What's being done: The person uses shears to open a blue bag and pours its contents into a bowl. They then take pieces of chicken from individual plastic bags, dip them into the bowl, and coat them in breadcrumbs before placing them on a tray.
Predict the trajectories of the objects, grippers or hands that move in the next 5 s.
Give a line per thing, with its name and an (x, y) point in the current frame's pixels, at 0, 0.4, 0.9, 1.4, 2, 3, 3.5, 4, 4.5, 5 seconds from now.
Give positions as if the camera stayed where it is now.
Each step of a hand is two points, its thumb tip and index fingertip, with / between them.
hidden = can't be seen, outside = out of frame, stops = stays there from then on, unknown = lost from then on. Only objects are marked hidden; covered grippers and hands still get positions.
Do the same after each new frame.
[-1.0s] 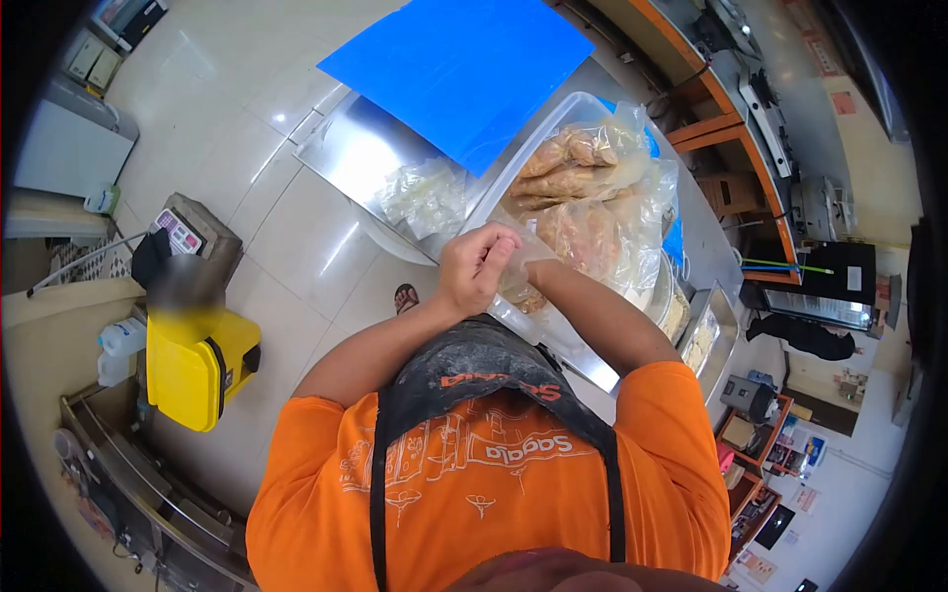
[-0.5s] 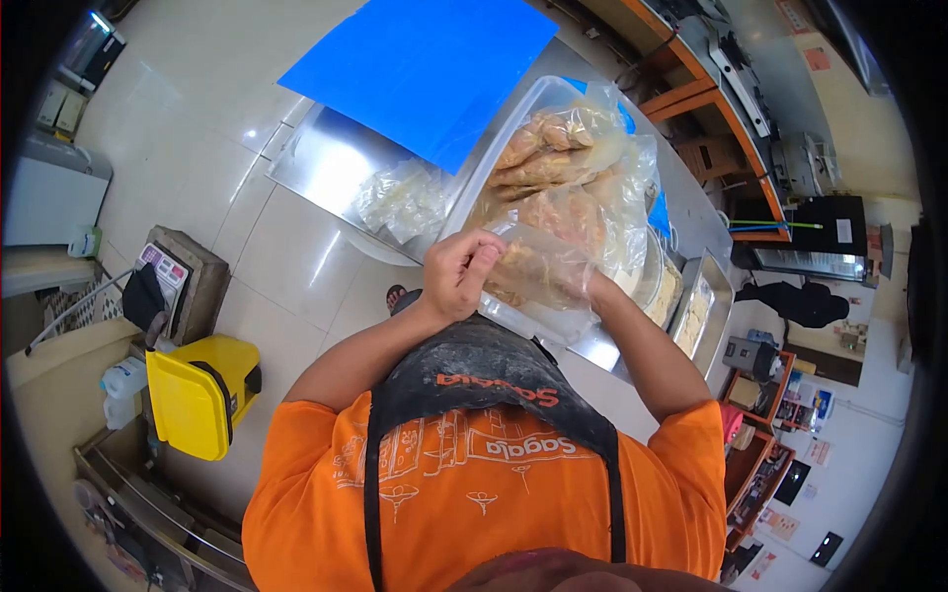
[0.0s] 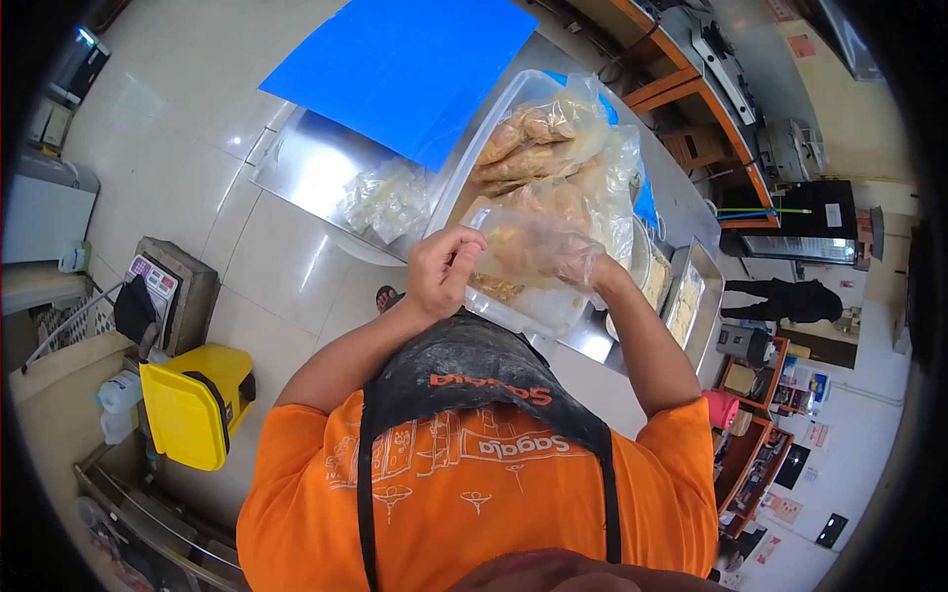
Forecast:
chicken piece: (536, 252) (528, 254) (569, 241) (596, 210) (618, 214) (594, 273) (604, 277) (596, 275) (636, 274) (655, 283)
small clear plastic bag: (526, 249) (519, 253) (511, 239) (518, 228) stops
left hand: (471, 243)/(476, 249) (472, 245)/(477, 248) (475, 246)/(478, 248) (475, 246)/(480, 249) (477, 243)/(481, 243) (482, 226)/(486, 228) (487, 226)/(492, 227) (489, 229)/(494, 232) (493, 231)/(499, 233) (487, 224)/(492, 226)
right hand: (528, 256)/(515, 231) (513, 256)/(503, 241) (578, 231)/(564, 210) (612, 204)/(622, 189) (642, 210)/(627, 203) (591, 268)/(595, 267) (613, 269)/(616, 274) (604, 267)/(606, 273) (654, 274)/(649, 283) (677, 283)/(673, 288)

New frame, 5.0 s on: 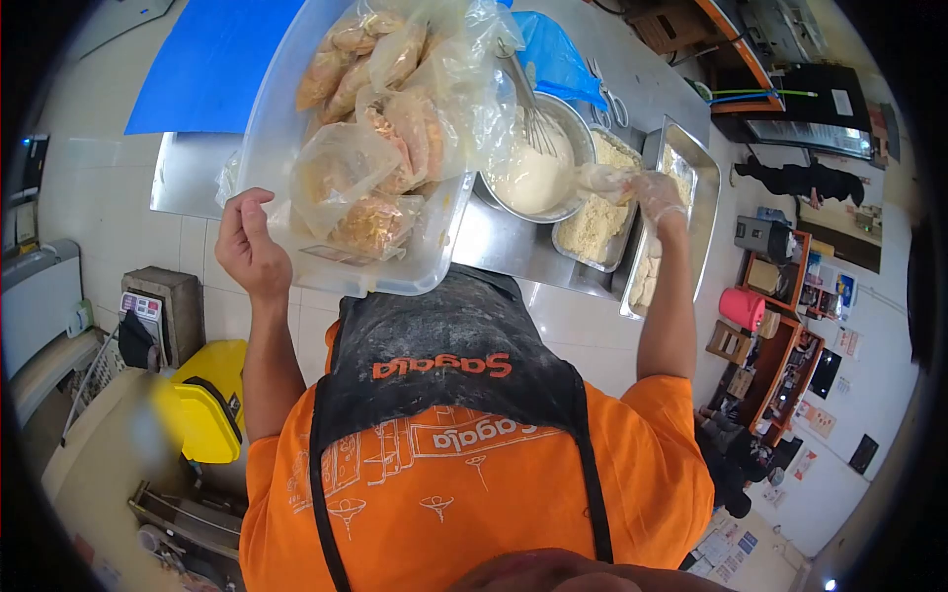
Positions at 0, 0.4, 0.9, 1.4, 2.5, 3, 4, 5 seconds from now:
chicken piece: (604, 182) (611, 189) (602, 189) (602, 189) hidden hidden (611, 185) (704, 186)
left hand: (246, 201)/(266, 194) (238, 197)/(260, 192) (254, 190)/(273, 192) (254, 188)/(273, 189) (248, 191)/(266, 191) (247, 192)/(266, 192) (246, 189)/(253, 192) (249, 182)/(247, 187)
right hand: (634, 180)/(632, 186) (620, 207)/(623, 208) (585, 222)/(610, 218) (591, 209)/(616, 209) (612, 153)/(626, 157) (582, 175)/(609, 160) (608, 194)/(612, 178) (706, 184)/(704, 187)

